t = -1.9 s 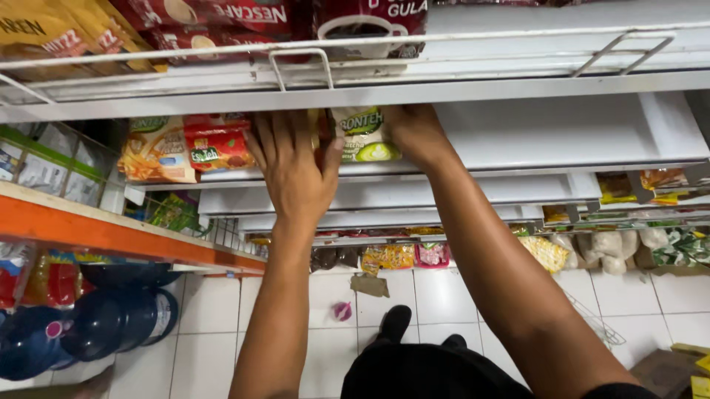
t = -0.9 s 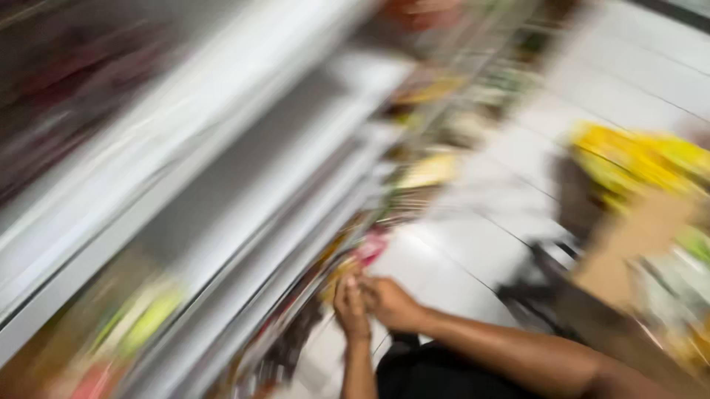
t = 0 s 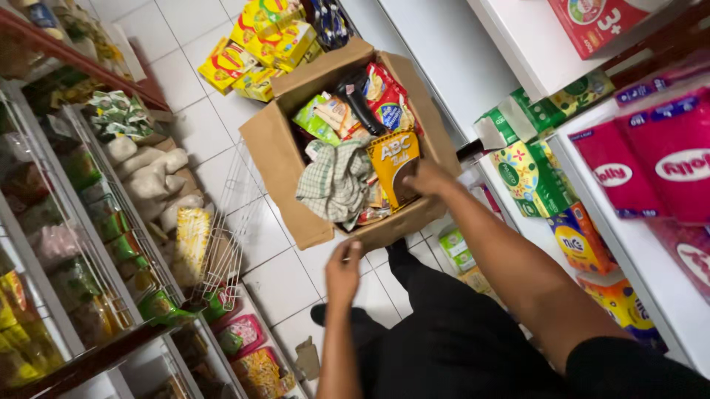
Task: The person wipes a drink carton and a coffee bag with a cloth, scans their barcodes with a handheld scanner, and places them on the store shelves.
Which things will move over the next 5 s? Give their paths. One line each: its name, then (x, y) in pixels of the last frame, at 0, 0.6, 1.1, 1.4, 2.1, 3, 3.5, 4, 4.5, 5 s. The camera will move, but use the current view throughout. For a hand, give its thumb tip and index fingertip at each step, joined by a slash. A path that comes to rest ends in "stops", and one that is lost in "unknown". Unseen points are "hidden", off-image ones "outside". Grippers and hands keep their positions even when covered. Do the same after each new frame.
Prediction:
yellow ABC Bali coffee bag: (396, 166) (398, 167) (387, 185) (378, 215) (384, 241) (285, 308) (240, 381) (239, 372) (204, 315) (213, 299)
black handheld barcode scanner: (356, 98) (356, 98) (356, 98) (356, 98) (356, 98) (356, 98) (350, 99) (356, 120) (336, 243) (298, 314)
left hand: (353, 243)/(352, 240) (379, 196)/(377, 197) (385, 203)/(373, 181) (366, 243)/(359, 215) (337, 258)/(355, 233) (241, 364)/(267, 314) outside/(227, 384) outside/(217, 369) (191, 348)/(188, 316) (196, 333)/(201, 307)
right hand: (405, 181)/(421, 165) (406, 171)/(414, 158) (422, 191)/(412, 153) (419, 218)/(401, 170) (422, 237)/(402, 171) (333, 127)/(325, 118) (334, 134)/(357, 115) (368, 151)/(360, 137) (352, 253)/(352, 244) (348, 295)/(339, 276)

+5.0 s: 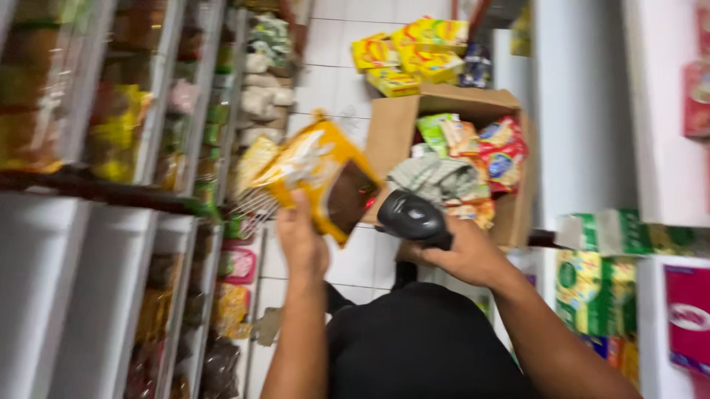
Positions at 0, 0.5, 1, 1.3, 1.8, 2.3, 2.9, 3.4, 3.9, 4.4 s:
yellow ABC Bali coffee bag: (322, 180) (322, 214) (325, 215) (309, 217) (294, 236) (253, 239) (242, 250) (255, 212) (300, 231) (308, 230)
black handheld barcode scanner: (414, 219) (491, 184) (480, 219) (480, 219) (480, 219) (480, 219) (480, 219) (480, 219) (480, 219) (492, 196)
green and white checked cloth: (435, 180) (435, 180) (419, 190) (336, 214) (357, 243) (276, 321) (270, 315) (282, 274) (456, 113) (445, 144)
left hand: (297, 193)/(305, 181) (299, 217)/(303, 198) (304, 222)/(308, 204) (322, 230)/(322, 216) (258, 242)/(272, 217) (245, 260)/(271, 230) (217, 262)/(247, 219) (242, 242)/(277, 198) (247, 226)/(297, 180) (262, 226)/(304, 181)
right hand: (424, 249)/(422, 232) (471, 196)/(500, 185) (422, 183)/(422, 174) (369, 218)/(361, 199) (341, 218)/(330, 187) (319, 326)/(288, 324) (320, 314)/(287, 313) (312, 300)/(277, 298) (453, 144)/(456, 127) (486, 202)/(512, 197)

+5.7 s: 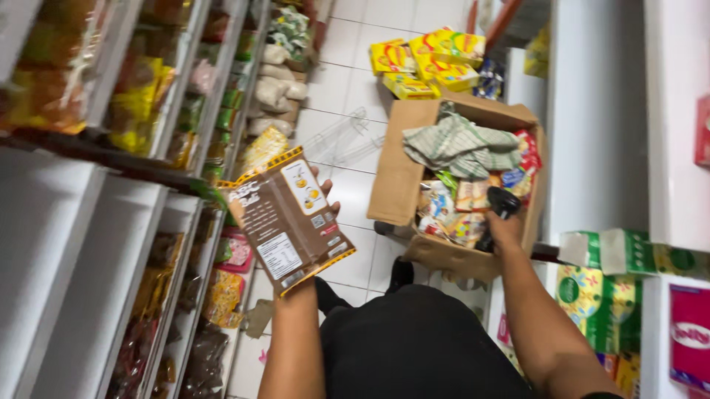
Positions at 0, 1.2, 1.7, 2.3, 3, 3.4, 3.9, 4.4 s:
yellow ABC Bali coffee bag: (287, 222) (217, 222) (223, 215) (202, 210) (199, 186) (223, 183) (238, 177) (249, 177)
black handheld barcode scanner: (500, 206) (311, 290) (327, 289) (371, 287) (367, 276) (368, 283) (383, 275) (391, 270)
left hand: (247, 205)/(289, 166) (159, 227)/(203, 163) (163, 223)/(220, 154) (166, 192)/(194, 133) (166, 173)/(189, 115) (185, 175)/(207, 116) (202, 170)/(224, 113) (217, 168)/(241, 112)
right hand: (485, 209)/(492, 207) (334, 313)/(335, 295) (346, 319)/(347, 302) (378, 323)/(374, 301) (382, 314)/(371, 286) (381, 312)/(375, 277) (391, 307)/(381, 280) (397, 302)/(400, 266)

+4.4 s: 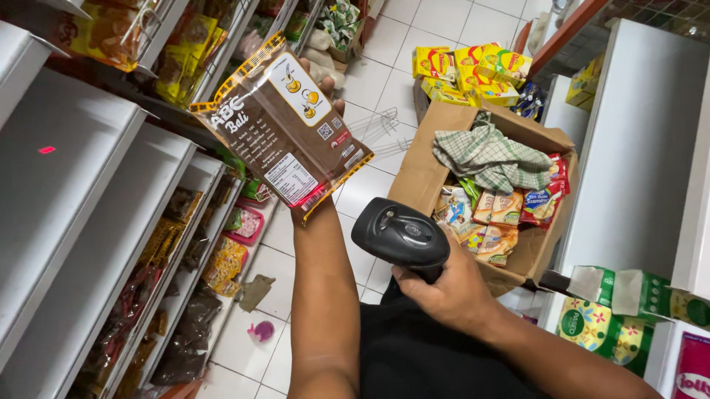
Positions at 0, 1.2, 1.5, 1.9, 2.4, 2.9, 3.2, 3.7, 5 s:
yellow ABC Bali coffee bag: (283, 129) (345, 242) (345, 262) (280, 327) (271, 310) (270, 265) (268, 231) (279, 217) (230, 216)
black handheld barcode scanner: (401, 236) (459, 216) (487, 213) (487, 213) (487, 213) (487, 213) hidden hidden hidden
left hand: (256, 112)/(288, 66) (300, 228)/(349, 208) (302, 249)/(347, 234) (239, 345)/(239, 320) (269, 332)/(269, 314) (273, 277)/(268, 268) (273, 244)/(266, 237) (287, 229)/(278, 223) (282, 246)/(284, 242)
right hand: (400, 273)/(409, 240) (469, 214)/(473, 202) (374, 267)/(361, 249) (296, 336)/(288, 309) (291, 306)/(286, 288) (292, 258)/(290, 248) (291, 230)/(288, 223) (296, 219)/(292, 211) (236, 217)/(235, 214)

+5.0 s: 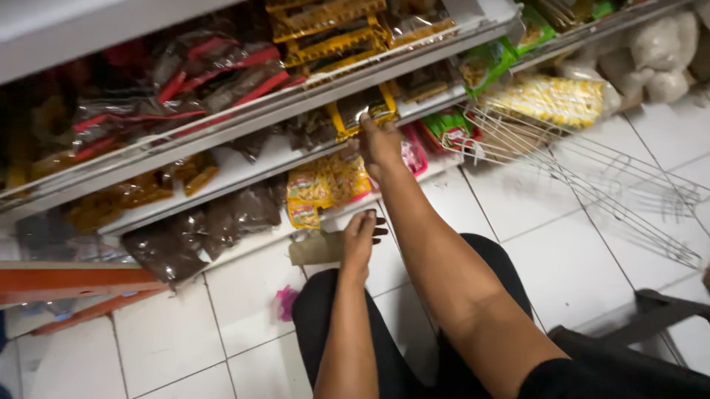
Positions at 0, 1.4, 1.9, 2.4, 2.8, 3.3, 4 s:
yellow ABC Bali coffee bag: (362, 111) (417, 6) (411, 16) hidden hidden hidden hidden
left hand: (371, 216)/(378, 214) (385, 221)/(387, 224) (387, 221)/(386, 220) (392, 247)/(388, 237) (384, 250)/(380, 240) (356, 266)/(355, 253) (488, 30)/(482, 6)
right hand: (366, 119)/(369, 117) (413, 15)/(419, 23) outside outside outside outside (477, 16)/outside

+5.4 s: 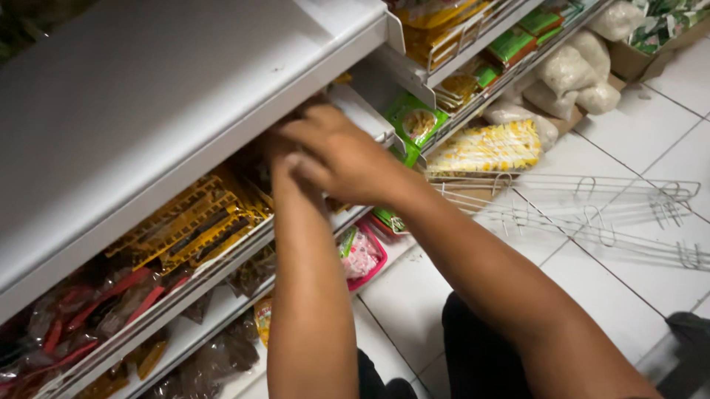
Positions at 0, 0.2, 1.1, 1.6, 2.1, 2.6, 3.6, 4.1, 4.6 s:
left hand: (296, 94)/(292, 78) (276, 88)/(274, 72) (238, 70)/(252, 56) (442, 248)/(455, 252) outside unknown
right hand: (299, 160)/(291, 130) (335, 77)/(344, 50) (386, 208)/(378, 204) (448, 290)/(443, 291) unknown

